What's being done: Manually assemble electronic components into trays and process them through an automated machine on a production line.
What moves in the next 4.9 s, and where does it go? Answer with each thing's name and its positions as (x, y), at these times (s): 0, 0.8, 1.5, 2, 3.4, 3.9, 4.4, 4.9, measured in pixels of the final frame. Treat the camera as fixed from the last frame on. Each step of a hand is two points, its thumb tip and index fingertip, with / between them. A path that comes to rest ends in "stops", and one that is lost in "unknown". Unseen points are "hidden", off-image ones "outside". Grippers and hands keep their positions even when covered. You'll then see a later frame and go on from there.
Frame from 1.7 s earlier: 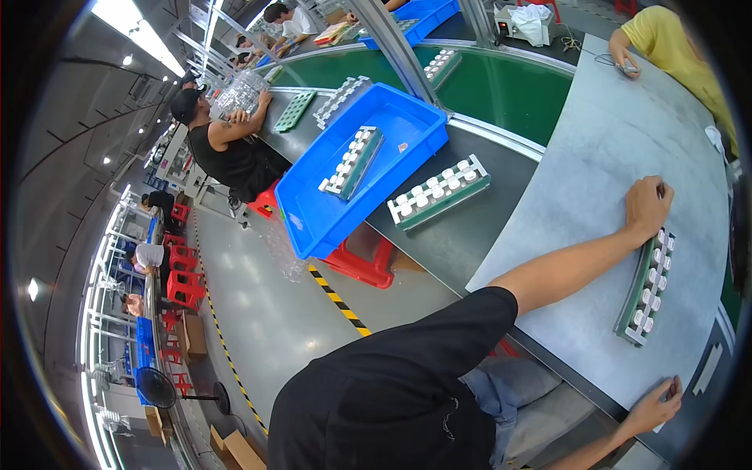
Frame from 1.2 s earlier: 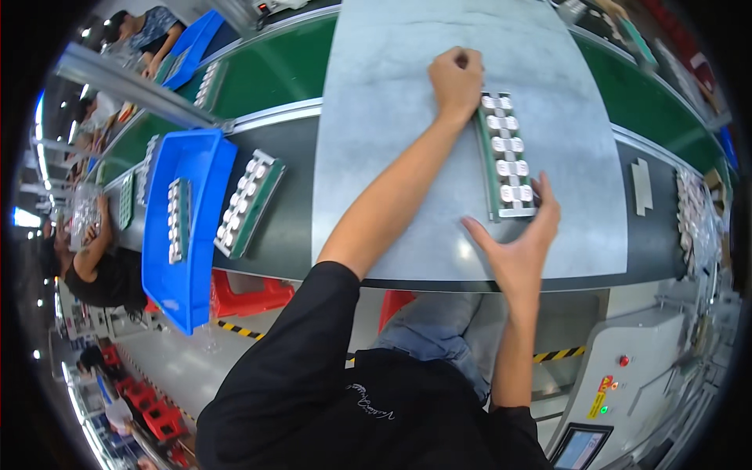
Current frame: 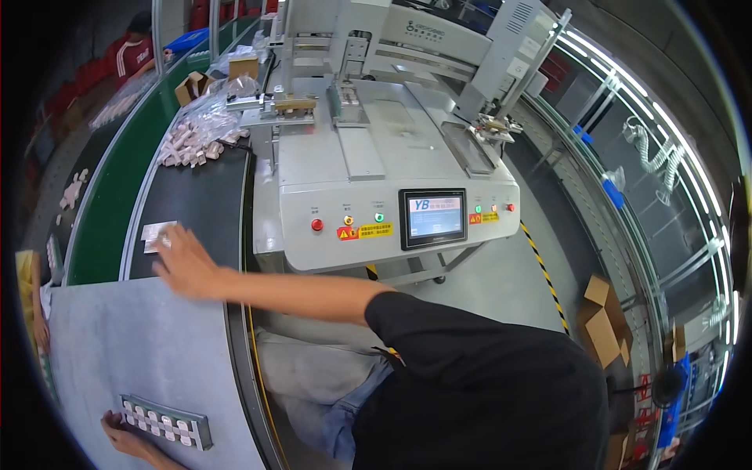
flat silver metal plate: (159, 230) (167, 226) (175, 230) (183, 224) (167, 223) (177, 218) (189, 219) (196, 217)
flat silver metal plate: (154, 246) (164, 242) (170, 247) (166, 233) (158, 241) (172, 233) (184, 234) (191, 232)
right hand: (162, 274)/(158, 248) (178, 258)/(178, 234) (189, 261)/(174, 238) (189, 247)/(180, 222) (160, 256)/(174, 223) (183, 240)/(181, 217) (192, 242)/(197, 210) (202, 236)/(197, 206)

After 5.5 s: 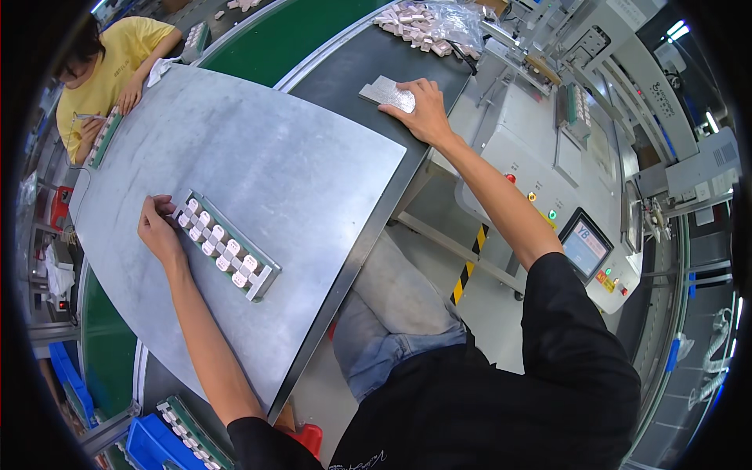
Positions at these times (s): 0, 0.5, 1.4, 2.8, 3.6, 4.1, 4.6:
right hand: (384, 110)/(400, 88) (387, 110)/(398, 85) (386, 116)/(390, 102) (388, 114)/(386, 100) (381, 106)/(401, 72) (383, 111)/(400, 77) (379, 106)/(395, 79)

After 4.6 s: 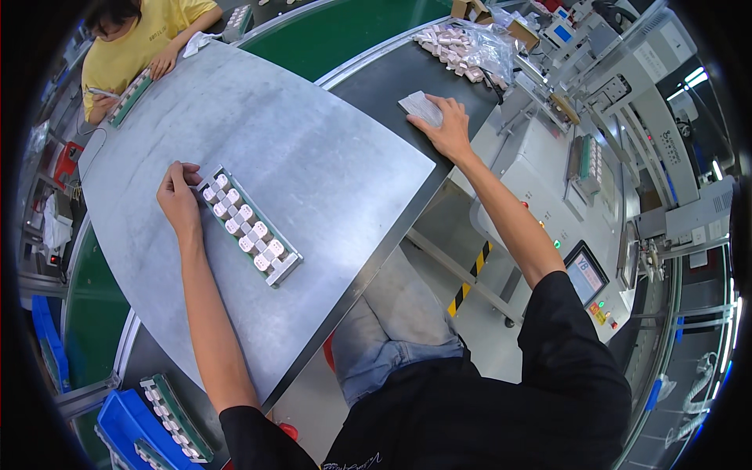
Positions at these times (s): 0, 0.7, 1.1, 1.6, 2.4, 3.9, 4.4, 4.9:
flat silver metal plate: (424, 105) (418, 111) (414, 107) (414, 95) (412, 98) (411, 97) (425, 101) (431, 98)
flat silver metal plate: (415, 110) (404, 118) (398, 106) stops
left hand: (176, 161)/(195, 169) (382, 100)/(374, 90) (417, 141)/(410, 116) (404, 128)/(400, 101) (407, 129)/(399, 82) (406, 129)/(403, 86) stops
right hand: (410, 120)/(428, 96) (413, 125)/(425, 101) (428, 118)/(428, 106) (420, 121)/(416, 103) (420, 121)/(416, 103) (422, 122)/(413, 107) (421, 121)/(426, 105) (437, 112)/(443, 98)

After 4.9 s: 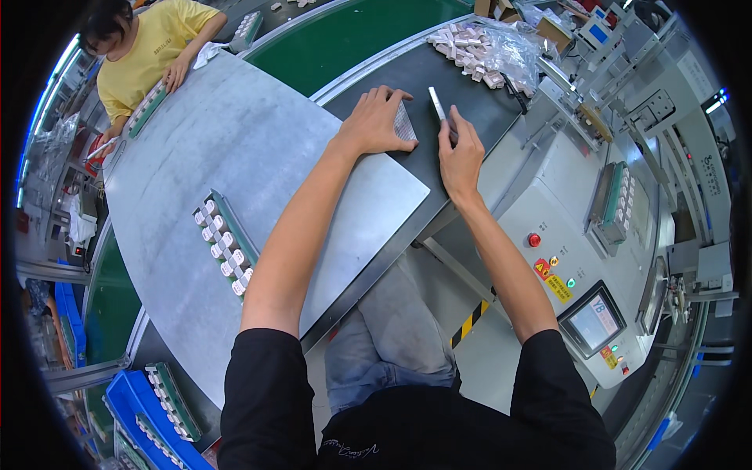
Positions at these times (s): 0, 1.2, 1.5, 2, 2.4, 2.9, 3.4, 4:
green tray of white components: (615, 201) (615, 201) (615, 201) (615, 201) (615, 201) (622, 202) (603, 270) (296, 296)
flat silver metal plate: (438, 109) (417, 110) (418, 107) (421, 103) (423, 115) stops
flat silver metal plate: (404, 123) (405, 120) (408, 120) (404, 104) (407, 118) (413, 120) stops
left hand: (411, 145)/(408, 98) (415, 143)/(407, 95) (416, 136)/(407, 116) (418, 135)/(412, 122) (418, 143)/(423, 121) (440, 153)/(436, 121) (611, 250)/(606, 274) (332, 324)/(299, 283)
right hand: (445, 126)/(452, 110) (432, 139)/(422, 121) (431, 136)/(427, 116) (424, 136)/(426, 122) (519, 173)/(541, 156) (607, 222)/(632, 233) (590, 299)/(612, 298) (396, 281)/(412, 244)

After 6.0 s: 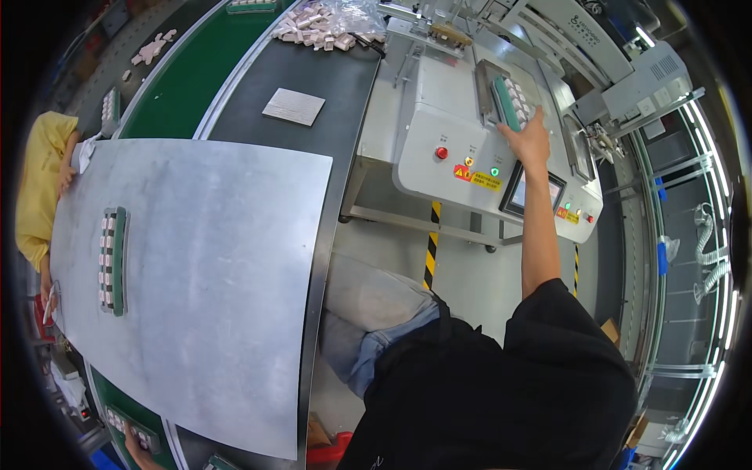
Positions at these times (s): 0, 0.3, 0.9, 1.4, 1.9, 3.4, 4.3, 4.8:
green tray of white components: (512, 103) (501, 91) (502, 89) (499, 89) (494, 71) stops
green tray of white components: (133, 430) (135, 435) (134, 435) (139, 454) outside stops
green tray of white components: (113, 261) (113, 261) (113, 261) (113, 261) (109, 266) (176, 262) (185, 246) (180, 256)
left hand: (134, 395)/(141, 393) (128, 419)/(138, 424) (107, 411)/(117, 433) (77, 361)/(80, 374) (110, 292)/(95, 299) (187, 299)/(190, 289) (190, 300)/(195, 298) (171, 319)/(185, 315)
right hand: (503, 125)/(545, 109) (486, 114)/(531, 94) (501, 118)/(522, 90) (505, 104)/(528, 91) (473, 192)/(494, 174) (205, 302)/(193, 238) (226, 277)/(213, 217) (227, 288)/(209, 230)

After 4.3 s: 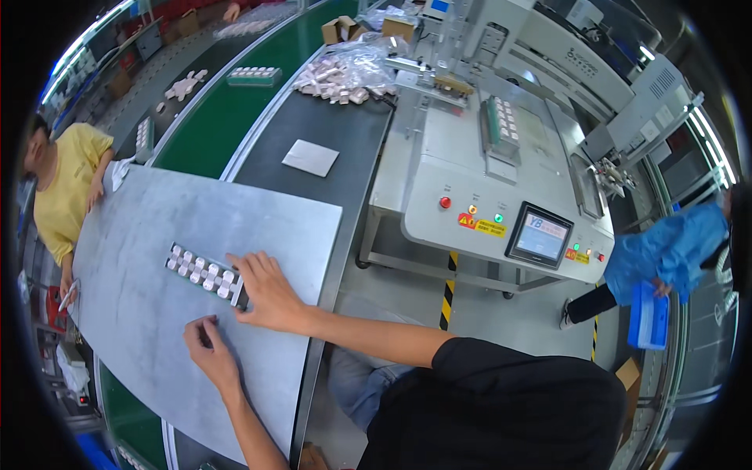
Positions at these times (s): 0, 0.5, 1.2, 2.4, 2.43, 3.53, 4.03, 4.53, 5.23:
green tray of white components: (254, 76) (254, 76) (228, 91) (117, 223) (115, 223) (78, 247) stops
flat silver metal plate: (314, 150) (314, 150) (314, 150) (314, 150) (314, 150) (309, 151) (308, 155) (344, 178) (353, 184)
flat silver metal plate: (307, 164) (307, 164) (307, 164) (307, 164) (307, 164) (301, 163) (300, 167) (335, 189) (340, 196)
left hand: (205, 323)/(210, 322) (186, 337)/(199, 335) (200, 353)/(223, 363) (208, 336)/(228, 344) (207, 337)/(228, 345) (206, 318)/(224, 328) (208, 321)/(225, 331) (210, 322)/(226, 332) (351, 304)/(370, 303)
right hand: (240, 307)/(232, 254) (240, 317)/(228, 264) (242, 101)/(248, 77) (142, 205)/(129, 173) (139, 201)/(126, 169) (312, 177)/(323, 148) (305, 176)/(310, 151) (337, 201)/(345, 174) (348, 190)/(362, 186)

